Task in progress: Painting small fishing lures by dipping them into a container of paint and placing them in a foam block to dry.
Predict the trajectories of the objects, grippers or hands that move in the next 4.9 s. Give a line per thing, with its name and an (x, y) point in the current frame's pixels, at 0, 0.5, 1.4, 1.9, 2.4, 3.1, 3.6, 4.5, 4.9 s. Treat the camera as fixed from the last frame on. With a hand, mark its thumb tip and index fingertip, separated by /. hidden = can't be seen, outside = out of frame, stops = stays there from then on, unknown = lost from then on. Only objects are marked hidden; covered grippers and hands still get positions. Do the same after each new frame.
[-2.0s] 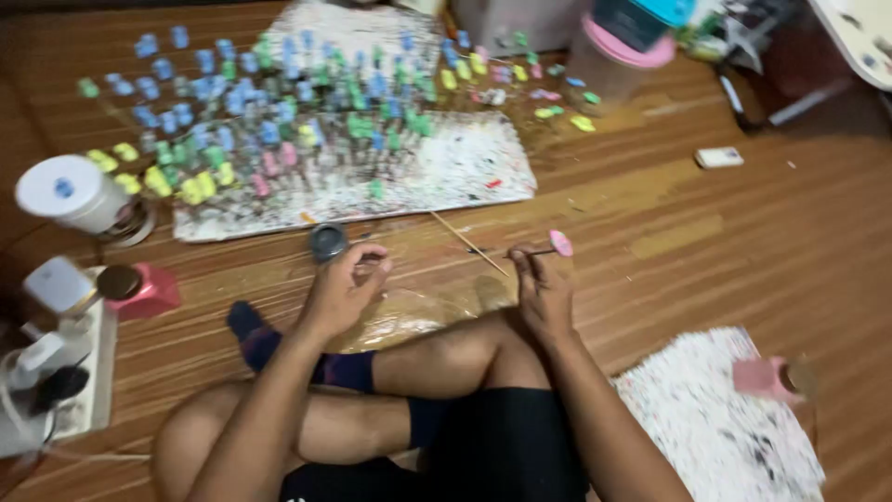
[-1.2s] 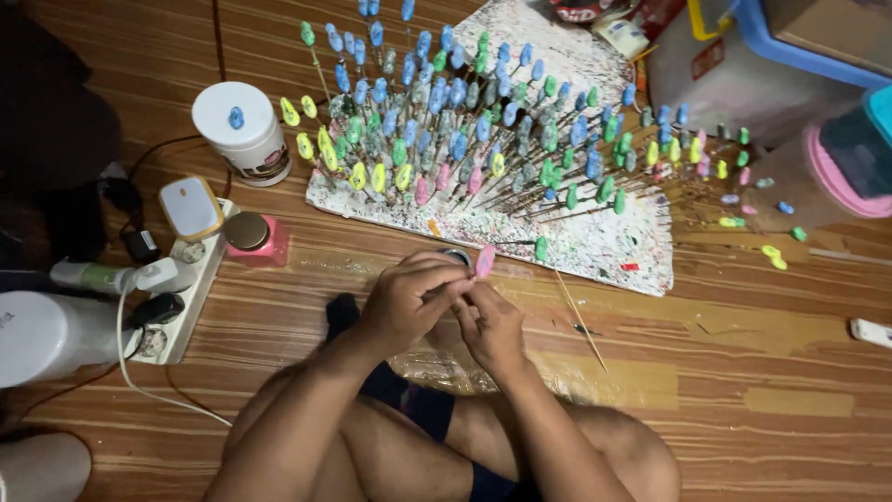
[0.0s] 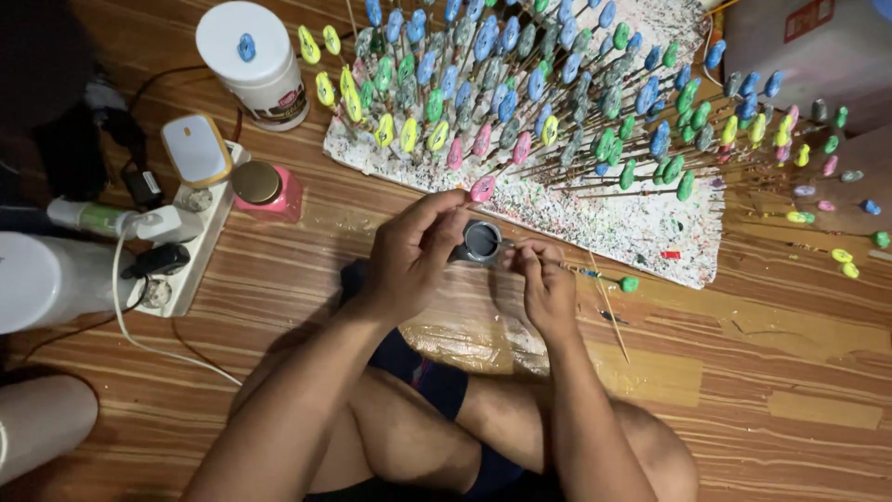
pink lure on a stick: (482, 190) (466, 190) (482, 208) (503, 265) (506, 270) (504, 270) (505, 264) (479, 209) (479, 206)
thin stick with green tip: (571, 269) (561, 264) (622, 261) (651, 329) (650, 342) (646, 343) (650, 343) (557, 255) (554, 252)
left hand: (460, 222)/(472, 207) (456, 215)/(470, 209) (470, 225)/(485, 227) (496, 271)/(507, 275) (499, 274)/(510, 281) (499, 272)/(504, 283) (495, 269)/(505, 276) (467, 228)/(480, 229) (466, 227)/(479, 225)
right hand: (530, 249)/(514, 250) (519, 250)/(506, 249) (568, 245)/(552, 242) (582, 289)/(569, 269) (576, 292)/(567, 280) (572, 293)/(564, 283) (571, 295)/(562, 291) (506, 246)/(499, 239) (503, 250)/(496, 242)

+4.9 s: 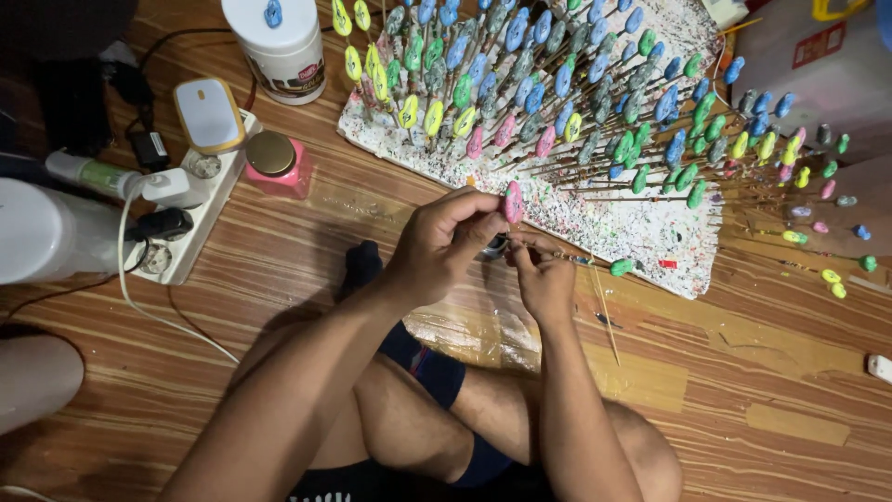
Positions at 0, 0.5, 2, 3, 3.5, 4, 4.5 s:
pink lure on a stick: (513, 204) (528, 260) (530, 271) (500, 200) (431, 176) (436, 166) (299, 58)
thin stick with green tip: (569, 257) (683, 311) (673, 318) (597, 242) (588, 237) stops
left hand: (499, 223)/(510, 223) (519, 250)/(537, 252) (537, 262)/(551, 269) (489, 229)/(496, 220) (435, 218)/(434, 207) (415, 235)/(415, 219) (296, 116)/(296, 113)
right hand: (516, 250)/(510, 242) (632, 293)/(607, 276) (599, 292)/(595, 282) (563, 234)/(561, 234) (560, 257)/(560, 260) (423, 254)/(422, 245) (367, 226)/(392, 187)

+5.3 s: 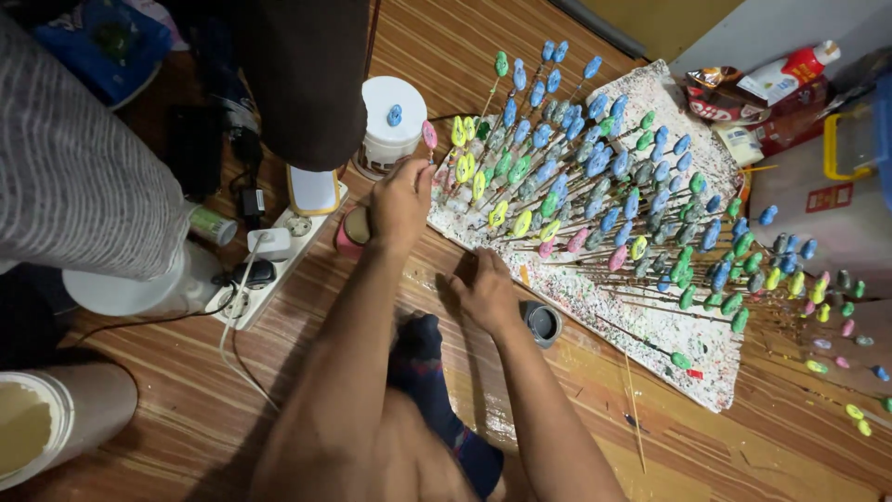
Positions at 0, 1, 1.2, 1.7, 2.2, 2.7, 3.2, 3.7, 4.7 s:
pink lure on a stick: (429, 137) (427, 145) (424, 141) (436, 161) stops
left hand: (434, 168)/(429, 166) (429, 180)/(429, 180) (425, 182)/(426, 181) (442, 228)/(418, 241) (533, 356)/(515, 349) (551, 391)/(541, 379) (550, 389)/(545, 378) (563, 388)/(560, 377) (550, 385)/(559, 324)
right hand: (453, 279)/(478, 251) (458, 284)/(476, 254) (461, 283)/(478, 254) (512, 328)/(525, 294) (627, 438)/(641, 408) (642, 437)/(651, 417) (640, 440)/(646, 421) (633, 435)/(639, 416) (614, 392)/(620, 372)

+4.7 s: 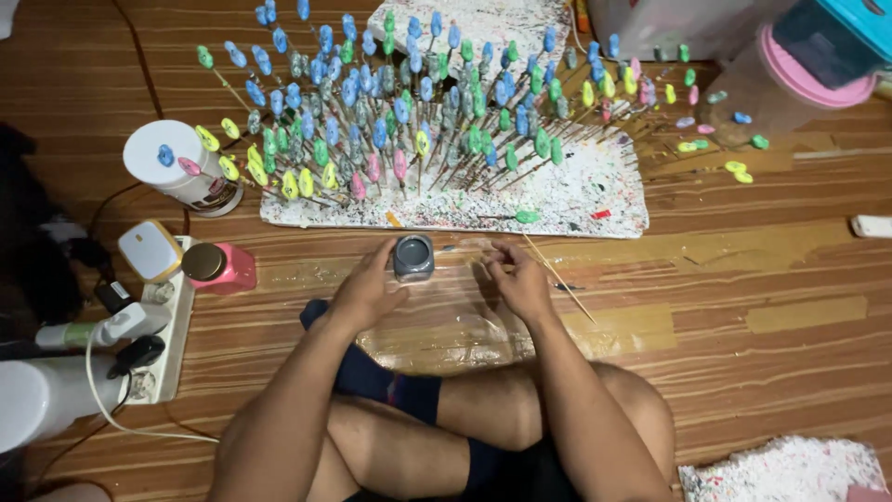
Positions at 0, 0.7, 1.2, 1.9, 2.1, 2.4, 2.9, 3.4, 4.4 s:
small open jar of dark gray paint: (413, 258) (441, 262) (444, 266) (446, 266) (451, 265) stops
left hand: (405, 295)/(393, 239) (405, 283)/(408, 236) (385, 281)/(382, 243) stops
right hand: (489, 268)/(489, 248) (430, 286)/(439, 238) (432, 290)/(440, 242) (439, 288)/(445, 242) (442, 289)/(449, 244) (442, 283)/(453, 241) stops

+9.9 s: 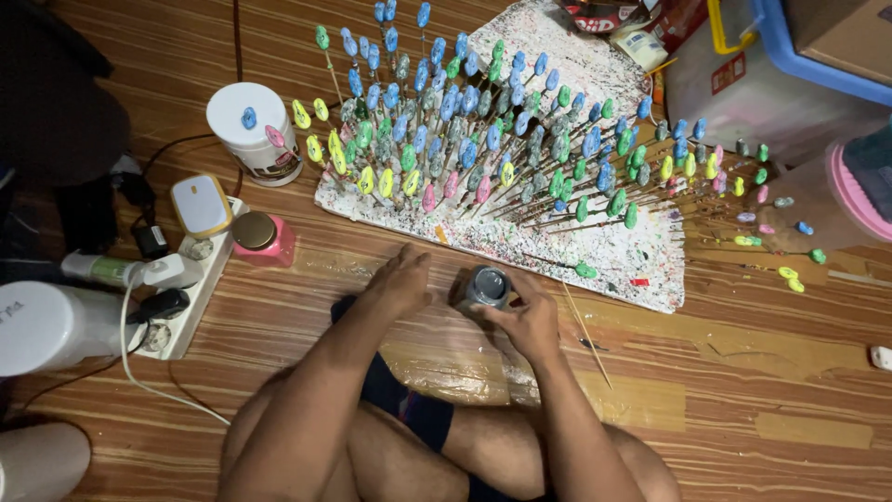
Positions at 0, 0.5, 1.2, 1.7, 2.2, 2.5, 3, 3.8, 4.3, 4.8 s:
small open jar of dark gray paint: (488, 287) (490, 286) (488, 285) (486, 286) (487, 286) (485, 284) (479, 271) stops
right hand: (479, 311)/(498, 272) (478, 308)/(504, 267) (477, 309)/(500, 272) (474, 309)/(497, 268) (475, 310)/(500, 269) (476, 307)/(501, 270) (459, 291)/(499, 259) (465, 291)/(487, 257) stops

